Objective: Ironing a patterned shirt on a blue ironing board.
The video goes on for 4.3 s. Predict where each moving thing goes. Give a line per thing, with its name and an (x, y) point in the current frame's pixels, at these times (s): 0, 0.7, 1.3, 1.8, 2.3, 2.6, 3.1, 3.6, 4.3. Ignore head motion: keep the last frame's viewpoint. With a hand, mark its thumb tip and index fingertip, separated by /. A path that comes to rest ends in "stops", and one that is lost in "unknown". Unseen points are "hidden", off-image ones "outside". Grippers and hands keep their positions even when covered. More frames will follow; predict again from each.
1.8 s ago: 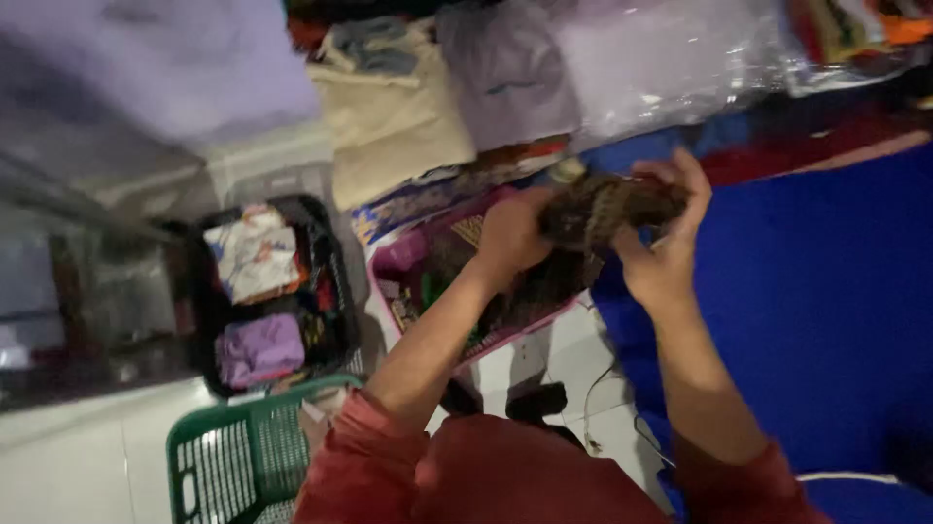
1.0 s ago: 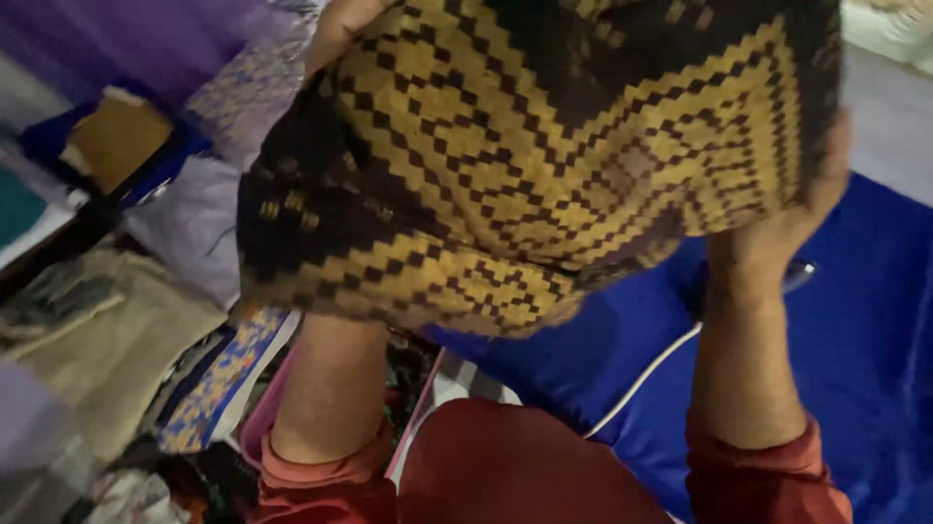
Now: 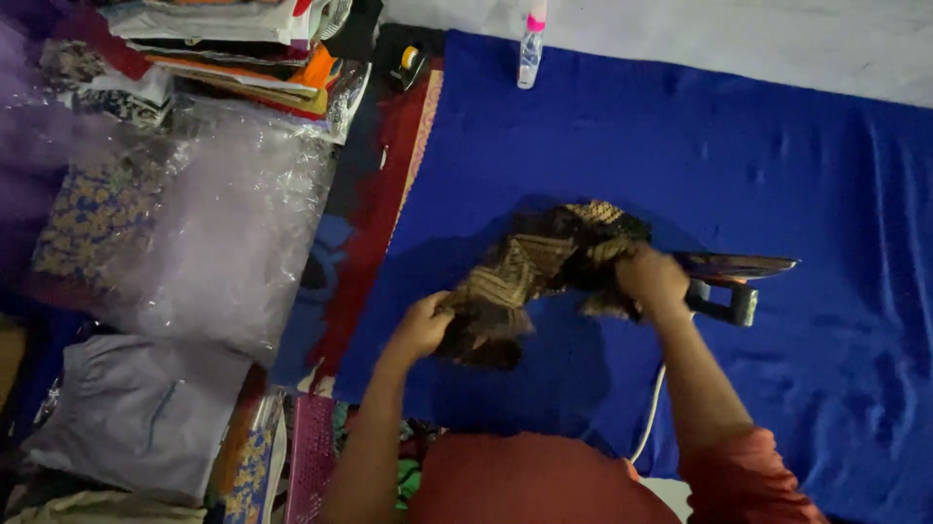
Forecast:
black and gold patterned shirt: (536, 269) (472, 202) (468, 201) (467, 203) (476, 201) (495, 213) (507, 215) (509, 214) (519, 256)
corded clothes iron: (729, 284) (715, 265) (798, 322) stops
left hand: (450, 310)/(449, 293) (412, 269)/(409, 291) (409, 270)/(406, 291) (405, 263)/(406, 284) (411, 256)/(391, 269) (393, 262)/(378, 274) (401, 277)/(389, 263) (393, 261)/(373, 258) (368, 315)/(345, 310)
right hand: (625, 259)/(640, 249) (693, 284)/(721, 297) (769, 330)/(759, 333) (602, 270)/(617, 265) (602, 234)/(604, 229) (696, 229)/(712, 240) (637, 292)/(695, 286) (679, 274)/(694, 280) (676, 359)/(689, 361)

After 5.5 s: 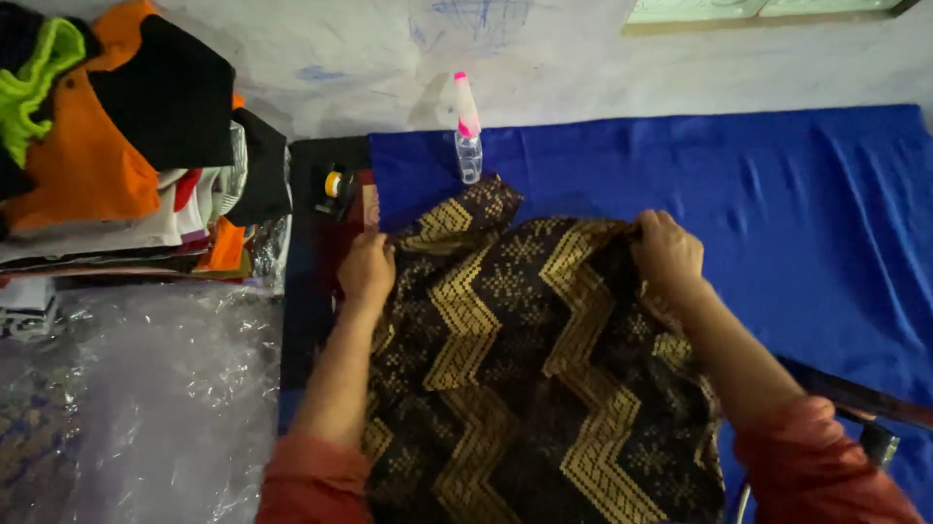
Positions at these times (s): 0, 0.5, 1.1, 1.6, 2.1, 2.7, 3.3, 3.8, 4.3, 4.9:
black and gold patterned shirt: (532, 371) (519, 328) (510, 289) (511, 284) (512, 292) (505, 299) (508, 275) stops
corded clothes iron: (860, 415) (860, 415) (860, 415) (860, 415) (860, 415) (860, 415) (810, 363) (858, 397) (830, 422) (814, 413)
left hand: (389, 247)/(378, 226) (342, 199)/(332, 191) (436, 263)/(406, 230) (473, 364)/(448, 331) (471, 367)/(446, 333) (469, 370)/(445, 337) (524, 417)/(515, 386) (516, 410)/(515, 388) (512, 407)/(512, 389) (510, 404)/(509, 394)
right hand: (640, 237)/(642, 224) (664, 181)/(665, 180) (577, 262)/(586, 228) (704, 292)/(720, 287) (695, 286)/(690, 293) (732, 301)/(753, 283) (749, 367)/(802, 392) (813, 395)/(819, 408) (773, 423)/(796, 430) (703, 336)/(708, 334)

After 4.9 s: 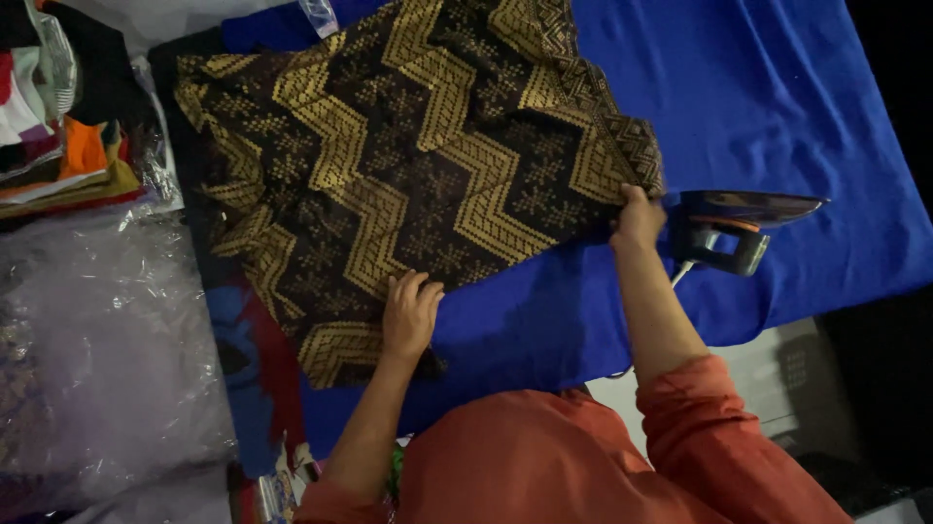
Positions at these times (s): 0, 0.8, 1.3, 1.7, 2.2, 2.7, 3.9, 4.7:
black and gold patterned shirt: (411, 163) (410, 170) (407, 181) (421, 173) (429, 178) (431, 181) (427, 177) (416, 207)
left hand: (441, 294)/(438, 285) (352, 317)/(310, 320) (318, 354)/(290, 359) (326, 344)/(300, 350) (314, 360)/(311, 360) (327, 374)/(324, 363) (421, 308)/(409, 300) (423, 302)/(404, 278)
right hand: (627, 183)/(634, 180) (599, 218)/(599, 229) (595, 201)/(596, 195) (617, 199)/(618, 200) (628, 227)/(637, 222) (630, 227)/(639, 219) (631, 237)/(669, 224) (615, 121)/(639, 112)

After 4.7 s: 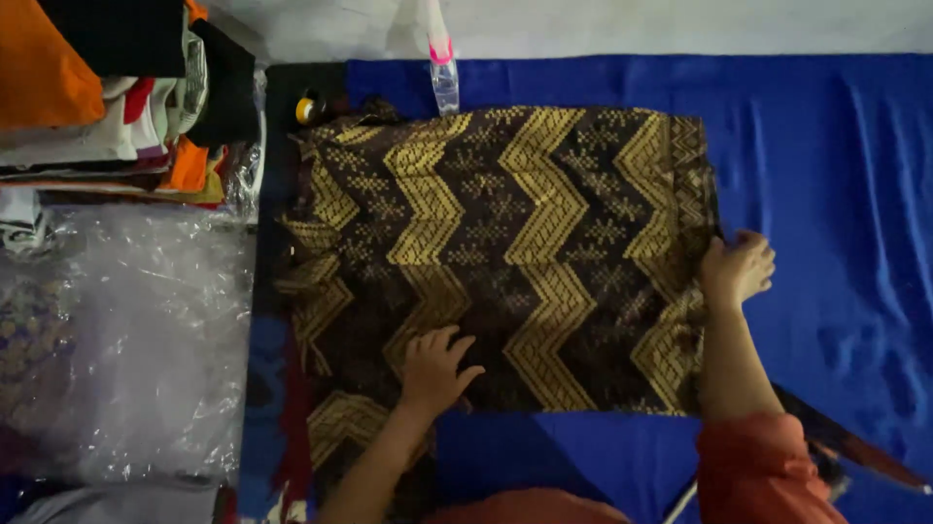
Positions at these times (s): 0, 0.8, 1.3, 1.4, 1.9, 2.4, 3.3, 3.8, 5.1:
black and gold patterned shirt: (496, 269) (474, 269) (472, 279) (475, 283) (473, 280) (494, 286) (505, 296) (510, 308) (497, 304)
corded clothes iron: (838, 448) (838, 448) (838, 448) (838, 448) (838, 448) (838, 448) (838, 448) (838, 448) (850, 488)
clear spray bottle with pink nozzle: (443, 67) (422, 81) (473, 77) (471, 94) stops
left hand: (479, 366)/(467, 336) (409, 143)/(405, 117) (387, 155)/(385, 138) (389, 131)/(376, 118) (402, 128)/(397, 112) (477, 275)/(474, 251) (512, 397)/(495, 354) (509, 415)/(515, 408) (526, 449)/(512, 402)
right hand: (714, 240)/(742, 238) (395, 101)/(438, 64) (460, 95)/(475, 38) (483, 106)/(509, 55) (624, 150)/(633, 118) (601, 267)/(610, 250) (605, 376)/(628, 348) (612, 425)/(629, 397) (815, 400)/(843, 399)

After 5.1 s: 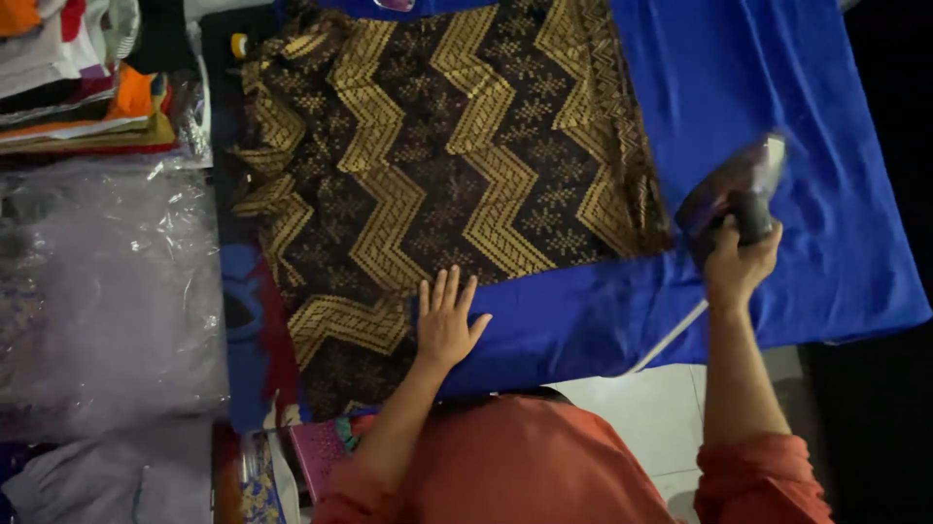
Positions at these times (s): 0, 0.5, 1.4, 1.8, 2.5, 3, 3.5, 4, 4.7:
corded clothes iron: (733, 196) (492, 237) (535, 188) (599, 180) (641, 164) (514, 200) (501, 199) (599, 181) (334, 219)
left hand: (490, 315)/(472, 275) (468, 311)/(448, 283) (462, 305)/(445, 282) (466, 284)/(441, 252) (470, 284)/(443, 249) (469, 282)/(446, 254) (456, 279)/(447, 272) (382, 281)/(356, 256) (359, 278)/(334, 265)
right hand: (730, 219)/(752, 215) (471, 260)/(489, 236) (527, 185)/(554, 179) (599, 168)/(626, 171) (638, 148)/(661, 146) (514, 202)/(530, 194) (513, 211)/(518, 207) (605, 176)/(627, 177) (345, 224)/(363, 203)

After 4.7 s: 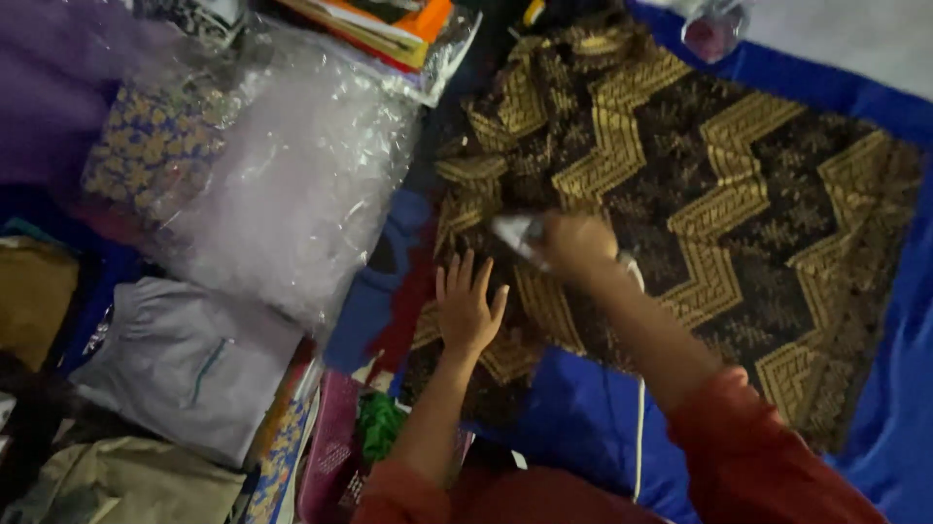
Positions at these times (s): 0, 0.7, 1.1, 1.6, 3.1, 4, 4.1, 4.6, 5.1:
black and gold patterned shirt: (656, 226) (649, 239) (650, 240) (664, 248) (657, 249) stops
corded clothes iron: (547, 247) (510, 231) (515, 232) (521, 279) (757, 359) (585, 304) (543, 281) (517, 264) (502, 257)
left hand: (502, 284)/(486, 257) (455, 196)/(442, 196) (456, 228)/(434, 229) (452, 255)/(443, 255) (517, 316)/(500, 283) (500, 336)/(466, 299) (493, 345)/(455, 312) (424, 368)/(393, 363) (418, 377)/(392, 377)
right hand: (527, 232)/(552, 219) (491, 222)/(522, 212) (490, 219)/(524, 212) (492, 270)/(527, 260) (760, 333)/(781, 342) (560, 296)/(592, 296) (519, 276)/(549, 257) (498, 258)/(524, 237) (475, 251)/(501, 227)

